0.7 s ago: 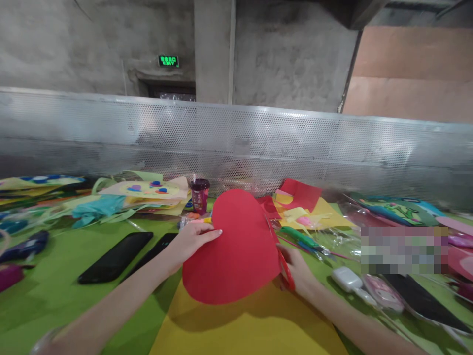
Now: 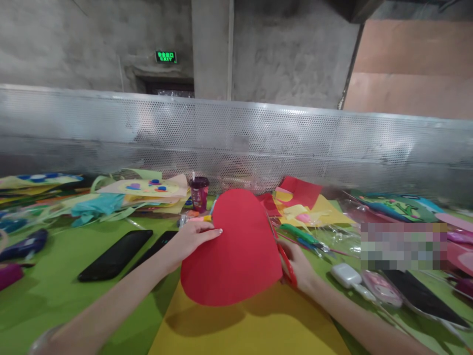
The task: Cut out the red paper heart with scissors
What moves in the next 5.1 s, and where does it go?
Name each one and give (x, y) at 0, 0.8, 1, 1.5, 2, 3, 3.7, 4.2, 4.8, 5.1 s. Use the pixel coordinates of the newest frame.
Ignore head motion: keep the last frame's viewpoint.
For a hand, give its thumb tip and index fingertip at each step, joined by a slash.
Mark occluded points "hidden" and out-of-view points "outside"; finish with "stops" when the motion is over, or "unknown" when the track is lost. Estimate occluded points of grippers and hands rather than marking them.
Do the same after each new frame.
red paper heart: (236, 250) (236, 250) (236, 251) (236, 254) (235, 254) (230, 265) (228, 259) stops
left hand: (224, 229)/(226, 236) (224, 229)/(224, 239) (225, 230)/(223, 240) (226, 233)/(225, 243) (226, 231)/(222, 243) (223, 242)/(218, 251) (218, 236)/(211, 245) stops

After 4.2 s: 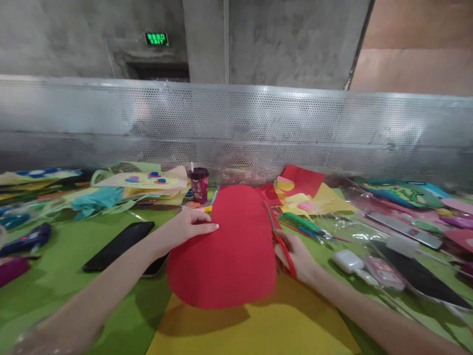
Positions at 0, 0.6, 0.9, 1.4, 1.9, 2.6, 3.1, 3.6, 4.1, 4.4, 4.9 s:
red paper heart: (231, 249) (231, 250) (231, 250) (231, 250) (231, 250) (232, 249) (232, 250) (232, 249) (229, 262) (231, 292) (254, 225)
red-handled scissors: (279, 242) (279, 242) (279, 242) (279, 242) (280, 241) (280, 240) (280, 241) (279, 240) (283, 227) (282, 227) (309, 217)
left hand: (220, 226)/(215, 235) (222, 226)/(214, 236) (222, 226)/(213, 236) (222, 226)/(214, 236) (221, 226)/(215, 236) (222, 226)/(217, 235) (221, 226)/(217, 235) (221, 227)/(218, 235) (220, 235)/(216, 244) (225, 258)/(215, 264) (215, 223)/(221, 221)
right hand: (270, 246)/(274, 248) (266, 244)/(271, 249) (266, 243)/(267, 247) (266, 243)/(266, 248) (268, 243)/(273, 248) (268, 246)/(272, 249) (267, 244)/(271, 250) (267, 243)/(269, 248) (273, 226)/(277, 239) (270, 228)/(273, 238) (293, 212)/(299, 217)

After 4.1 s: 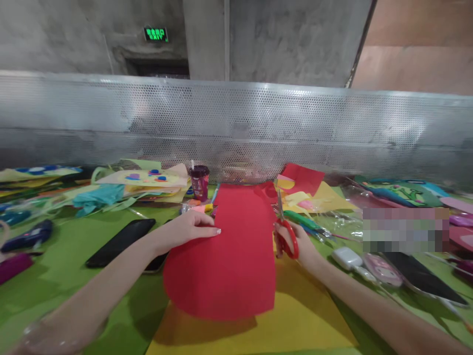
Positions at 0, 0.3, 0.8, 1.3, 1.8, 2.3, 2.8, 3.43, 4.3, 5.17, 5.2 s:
red paper heart: (230, 258) (232, 287) (255, 222) (245, 210) (244, 211) (242, 210) (240, 206) (236, 201) (241, 258) (228, 211) (228, 211)
red-handled scissors: (283, 225) (283, 225) (309, 215) (318, 215) (305, 218) (300, 219) (299, 210) (296, 220) (272, 238) (284, 229) (284, 229)
left hand: (221, 232)/(217, 241) (226, 254)/(216, 260) (216, 221)/(222, 218) (219, 212)/(221, 210) (216, 210)/(218, 208) (212, 209)/(214, 207) unknown
right hand: (273, 223)/(277, 236) (271, 225)/(273, 235) (294, 210)/(299, 215) (306, 207)/(307, 214) (291, 215)/(295, 220) (289, 217)/(290, 222) (290, 216)/(297, 218) (282, 215)/(288, 220) (259, 245)/(261, 247) (271, 232)/(280, 237) (271, 232)/(280, 237)

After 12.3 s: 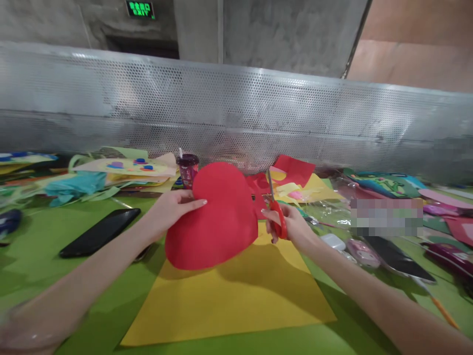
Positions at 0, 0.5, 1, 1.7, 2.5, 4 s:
red paper heart: (218, 217) (203, 187) stops
red-handled scissors: (275, 208) (269, 221) stops
left hand: (209, 201)/(207, 201) (188, 176)/(187, 172) stops
right hand: (260, 211)/(267, 219) (256, 224)/(268, 233) stops

